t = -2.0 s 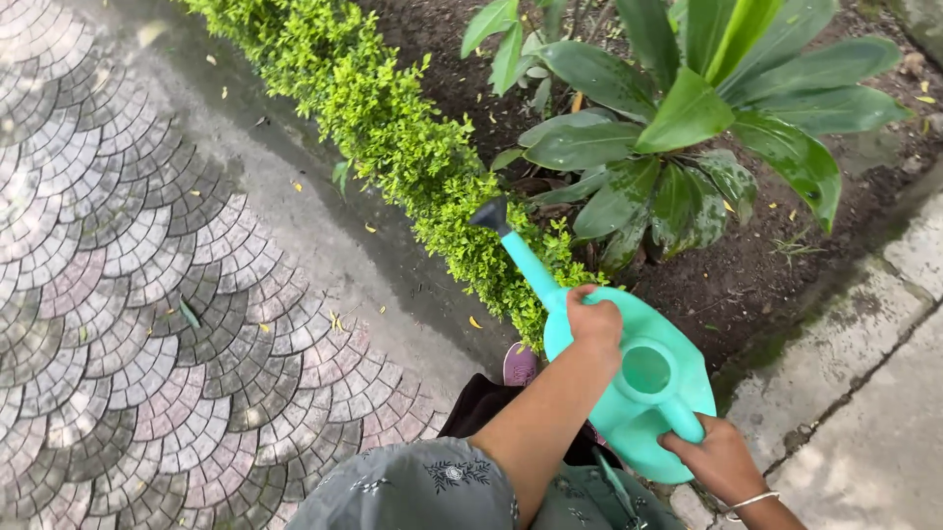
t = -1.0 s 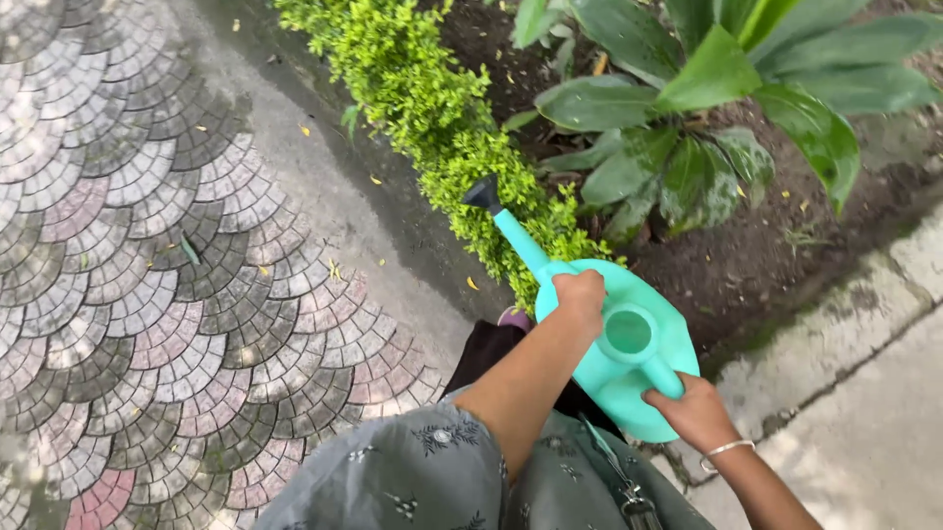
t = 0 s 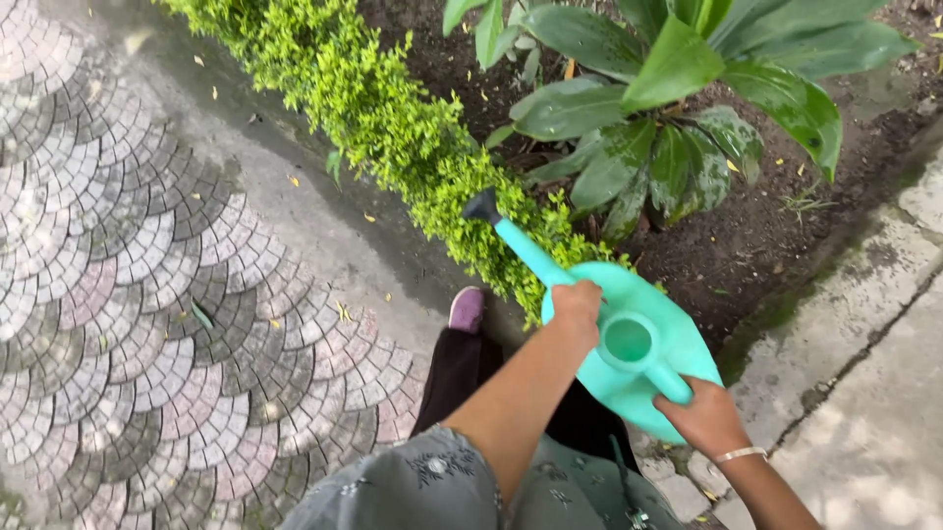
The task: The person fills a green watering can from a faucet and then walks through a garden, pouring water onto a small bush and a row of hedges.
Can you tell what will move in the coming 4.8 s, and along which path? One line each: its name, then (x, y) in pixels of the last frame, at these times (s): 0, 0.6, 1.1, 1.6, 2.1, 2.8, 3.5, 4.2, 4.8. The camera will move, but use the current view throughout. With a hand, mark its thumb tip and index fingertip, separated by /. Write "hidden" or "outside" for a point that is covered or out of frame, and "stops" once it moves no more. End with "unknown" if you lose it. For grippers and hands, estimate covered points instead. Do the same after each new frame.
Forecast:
green watering can: (629, 349) (536, 301) (564, 339) (545, 324) (553, 330) (465, 249) (444, 257) (414, 251) (414, 250)
left hand: (596, 284)/(594, 288) (515, 245)/(484, 246) (537, 275)/(518, 279) (520, 262)/(499, 259) (526, 268)/(512, 265) (442, 196)/(422, 196) (423, 199)/(408, 201) (394, 192)/(381, 190) (391, 189)/(378, 191)
right hand: (657, 399)/(669, 385) (560, 348)/(573, 345) (588, 393)/(603, 394) (563, 370)/(579, 367) (568, 379)/(583, 375) (477, 291)/(492, 291) (450, 298)/(469, 295) (421, 294)/(441, 292) (419, 290)/(438, 289)

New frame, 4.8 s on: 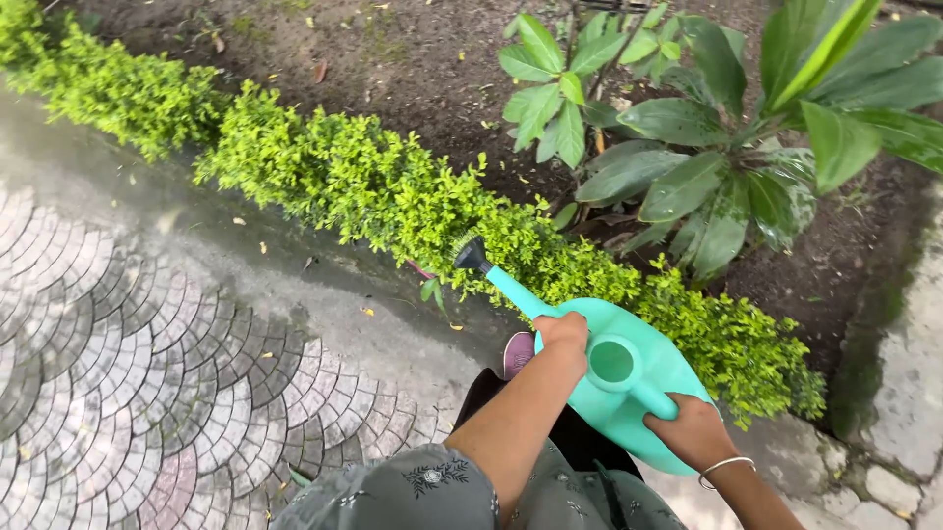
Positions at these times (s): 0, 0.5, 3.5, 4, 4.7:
green watering can: (619, 377) (586, 356) (394, 245) (432, 269) (359, 240)
left hand: (575, 322)/(544, 323) (546, 301)/(516, 300) (343, 191)/(344, 194) (377, 213)/(379, 219) (324, 193)/(326, 202)
right hand: (649, 420)/(657, 410) (614, 398)/(625, 394) (441, 293)/(446, 278) (471, 320)/(483, 306) (378, 268)/(395, 262)

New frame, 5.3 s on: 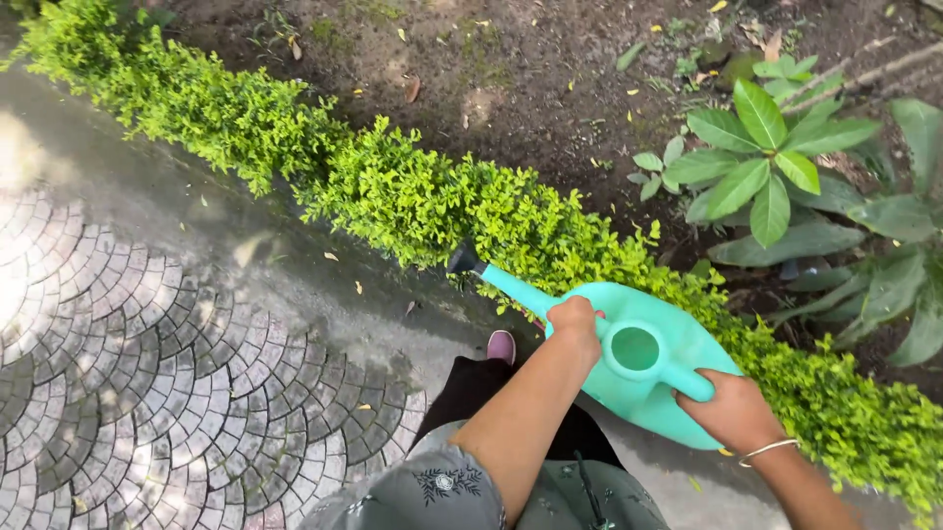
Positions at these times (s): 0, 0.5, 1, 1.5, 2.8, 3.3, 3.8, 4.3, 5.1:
green watering can: (641, 361) (545, 298) (458, 270) (446, 275) (323, 179) (337, 189) (280, 156) (199, 141) (177, 128)
left hand: (575, 303)/(575, 302) (498, 243)/(500, 248) (420, 220)/(414, 228) (408, 224)/(383, 237) (291, 132)/(297, 142) (308, 142)/(314, 149) (247, 111)/(253, 119) (168, 93)/(176, 105) (148, 91)/(160, 103)
right hand: (672, 394)/(684, 388) (573, 326)/(583, 322) (477, 296)/(491, 289) (469, 305)/(484, 298) (342, 203)/(359, 198) (351, 205)/(367, 203) (294, 175)/(313, 172) (215, 162)/(239, 160) (184, 139)/(208, 139)

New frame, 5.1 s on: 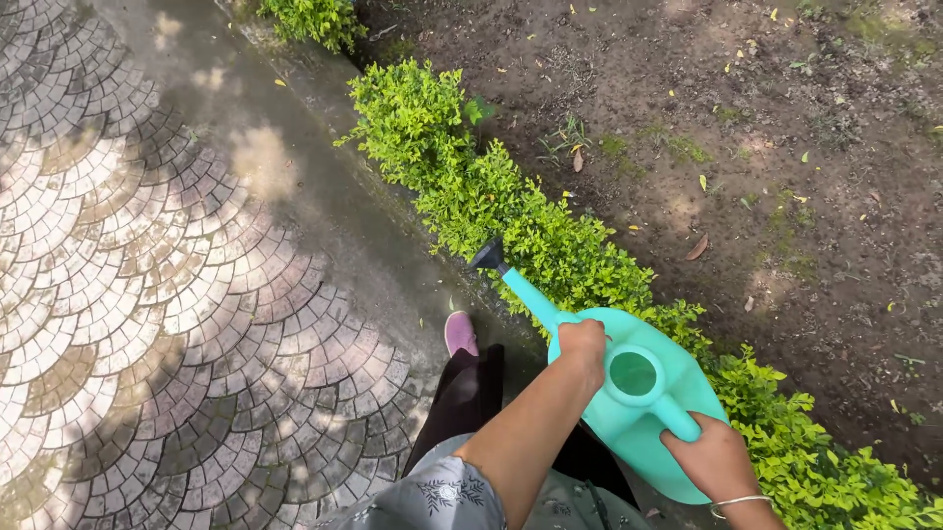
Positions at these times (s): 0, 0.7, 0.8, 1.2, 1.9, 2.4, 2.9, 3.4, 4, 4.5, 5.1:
green watering can: (634, 393) (551, 310) (549, 311) (530, 312) (557, 306) (527, 273) (476, 233) (444, 201) (482, 219) (420, 138) (410, 139)
left hand: (599, 325)/(592, 329) (530, 242)/(505, 247) (529, 242)/(501, 246) (508, 246)/(479, 253) (530, 244)/(509, 246) (504, 214)/(497, 219) (449, 174)/(434, 180) (424, 143)/(404, 154) (461, 167)/(462, 177) (397, 100)/(388, 93) (400, 88)/(385, 97)
right hand: (664, 433)/(675, 428) (572, 352)/(589, 352) (571, 352)/(587, 353) (551, 348)/(568, 346) (575, 347)/(590, 343) (549, 308)/(563, 310) (490, 267)/(507, 268) (458, 235)/(477, 239) (492, 241)/(508, 241) (422, 154)/(437, 156) (408, 166)/(424, 171)

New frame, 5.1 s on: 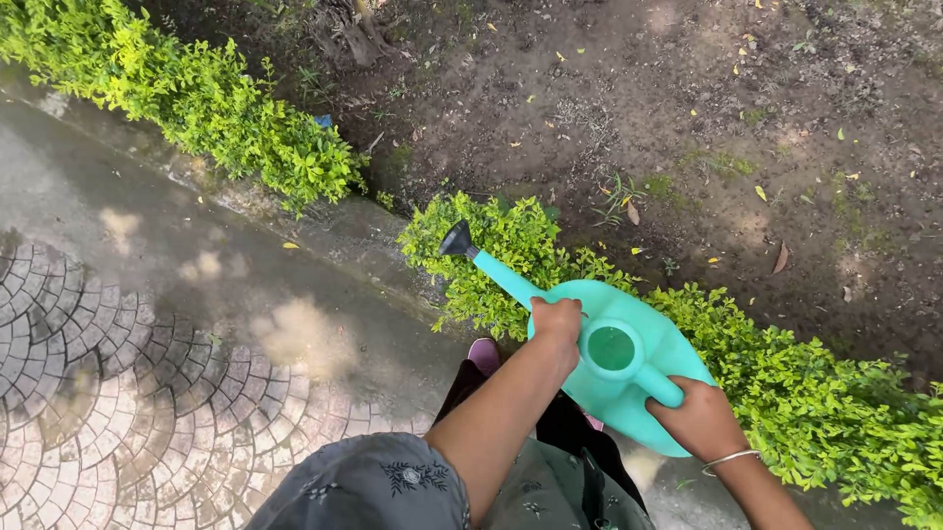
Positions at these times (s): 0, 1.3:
green watering can: (619, 361) (580, 348)
left hand: (576, 303)/(534, 299) (537, 295)/(498, 292)
right hand: (649, 405)/(656, 395) (608, 381)/(616, 367)

